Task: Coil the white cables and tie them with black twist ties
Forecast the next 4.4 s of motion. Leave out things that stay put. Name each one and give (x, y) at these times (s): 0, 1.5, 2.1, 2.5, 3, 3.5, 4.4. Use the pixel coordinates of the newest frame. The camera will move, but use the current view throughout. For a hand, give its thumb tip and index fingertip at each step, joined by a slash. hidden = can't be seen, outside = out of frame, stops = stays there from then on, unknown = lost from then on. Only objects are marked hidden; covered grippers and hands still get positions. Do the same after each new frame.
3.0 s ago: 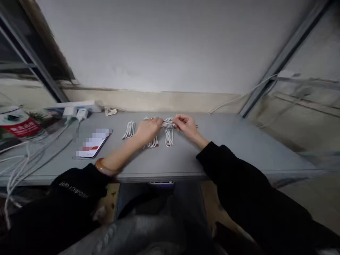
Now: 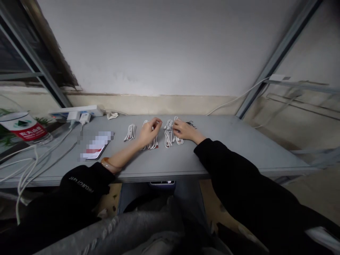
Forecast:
left hand: (161, 123)/(162, 124) (148, 121)/(151, 120) (149, 122)/(151, 121) (149, 123)/(152, 122) (151, 123)/(153, 124) stops
right hand: (173, 129)/(173, 133) (185, 120)/(181, 119) (187, 122)/(188, 120) (187, 124)/(186, 124) stops

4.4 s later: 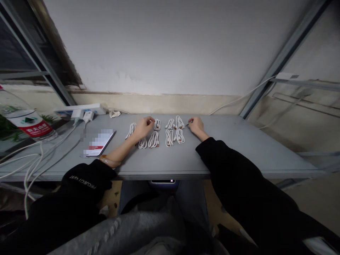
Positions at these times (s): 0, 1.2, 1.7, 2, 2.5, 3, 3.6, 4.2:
black twist tie: hidden hidden (188, 125) (192, 113) (166, 123) (166, 125) stops
left hand: (152, 123)/(155, 123) (153, 123)/(155, 124) (153, 123)/(155, 124) (154, 123)/(156, 122) (164, 125)/(168, 122) (164, 125)/(167, 126) (164, 127)/(163, 130) (163, 126)/(161, 129)
right hand: (191, 124)/(187, 123) (191, 120)/(191, 120) (190, 125)/(192, 127) (190, 114)/(192, 116) (166, 127)/(165, 128) (167, 127)/(169, 130) stops

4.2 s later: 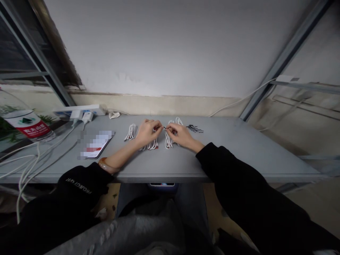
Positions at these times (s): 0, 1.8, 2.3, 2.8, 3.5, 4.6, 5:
coiled white cable: (131, 132) (166, 119) (166, 121) (168, 121) (164, 122) (167, 127) (169, 122)
black twist tie: (165, 128) (164, 119) (164, 124) (164, 123) (166, 123) (167, 127) (169, 122)
left hand: (162, 127)/(161, 130) (165, 122)/(167, 119) (167, 124)/(169, 127) (167, 123)/(170, 129) (167, 115)/(165, 129) (169, 134)/(167, 130) (167, 125)/(170, 122)
right hand: (167, 130)/(166, 133) (169, 126)/(167, 128) (168, 125)/(168, 129) (167, 125)/(169, 130) (166, 126)/(169, 121) (165, 132)/(168, 130) (167, 125)/(168, 125)

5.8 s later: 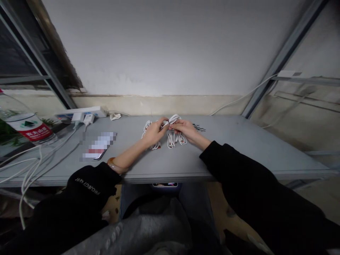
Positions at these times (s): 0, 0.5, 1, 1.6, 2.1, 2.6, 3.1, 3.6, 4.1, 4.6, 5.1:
coiled white cable: (169, 121) (170, 122) (171, 122) (167, 122) (165, 121) (166, 126) (172, 125) (170, 123) (169, 126) (161, 123) (133, 129)
black twist tie: (169, 122) (169, 123) (171, 123) (171, 123) hidden hidden hidden (170, 123) (169, 125) (161, 123) (133, 129)
left hand: (168, 125)/(169, 122) (169, 125)/(168, 122) (168, 131)/(170, 119) (169, 122)/(167, 119) (168, 119)/(169, 115) (170, 119)/(170, 110) (171, 127)/(174, 119) (171, 121)/(170, 126) (170, 123)/(167, 131) (164, 123)/(162, 124) (137, 127)/(134, 128)
right hand: (169, 125)/(171, 125) (169, 125)/(173, 126) (170, 123)/(173, 127) (168, 126)/(173, 130) (167, 131)/(169, 134) (167, 128)/(169, 131) (173, 120)/(174, 125) (173, 124)/(171, 126) (171, 126)/(170, 128) (176, 120)/(175, 123) (176, 122)/(175, 124)

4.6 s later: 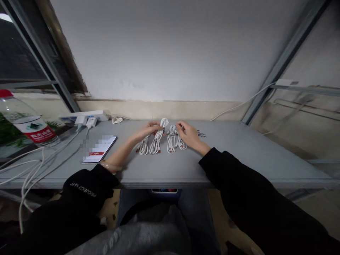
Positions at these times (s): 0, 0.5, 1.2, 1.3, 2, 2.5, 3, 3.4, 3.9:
coiled white cable: (161, 128) (133, 133) (131, 135) stops
coiled white cable: (148, 131) (148, 131) (148, 131) (148, 131) (150, 130) (151, 129) (169, 120) (174, 132) (168, 130)
black twist tie: (161, 128) (134, 133) hidden hidden hidden hidden (131, 134) stops
left hand: (165, 127)/(162, 129) (138, 131)/(135, 131) unknown
right hand: (176, 124)/(175, 128) (176, 126)/(176, 129) (178, 126)/(177, 129) (178, 125)/(178, 129) (177, 126)/(177, 130) (176, 127)/(176, 131) (173, 126)/(181, 111) (167, 137)/(167, 127) (182, 123)/(180, 125)

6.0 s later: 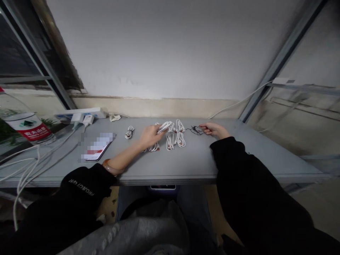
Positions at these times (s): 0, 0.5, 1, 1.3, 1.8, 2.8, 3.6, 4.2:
coiled white cable: (164, 127) (164, 127) (165, 127) (164, 126) (159, 122) (159, 122) (166, 126) (167, 125)
black twist tie: (200, 127) (199, 124) (173, 126) (172, 126) (169, 127) (172, 124) (166, 128) (170, 128)
left hand: (167, 128)/(163, 134) (167, 129)/(163, 135) (171, 130)/(169, 133) (171, 129)/(170, 131) (169, 126)/(168, 128) (165, 124)/(162, 123) (168, 129)/(168, 131) (173, 123)/(167, 131)
right hand: (199, 125)/(201, 125) (200, 124)/(203, 122) (171, 123)/(173, 127) (171, 126)/(171, 126) (169, 129)/(170, 127) (173, 124)/(172, 126) (167, 129)/(169, 131) (168, 130)/(168, 131)

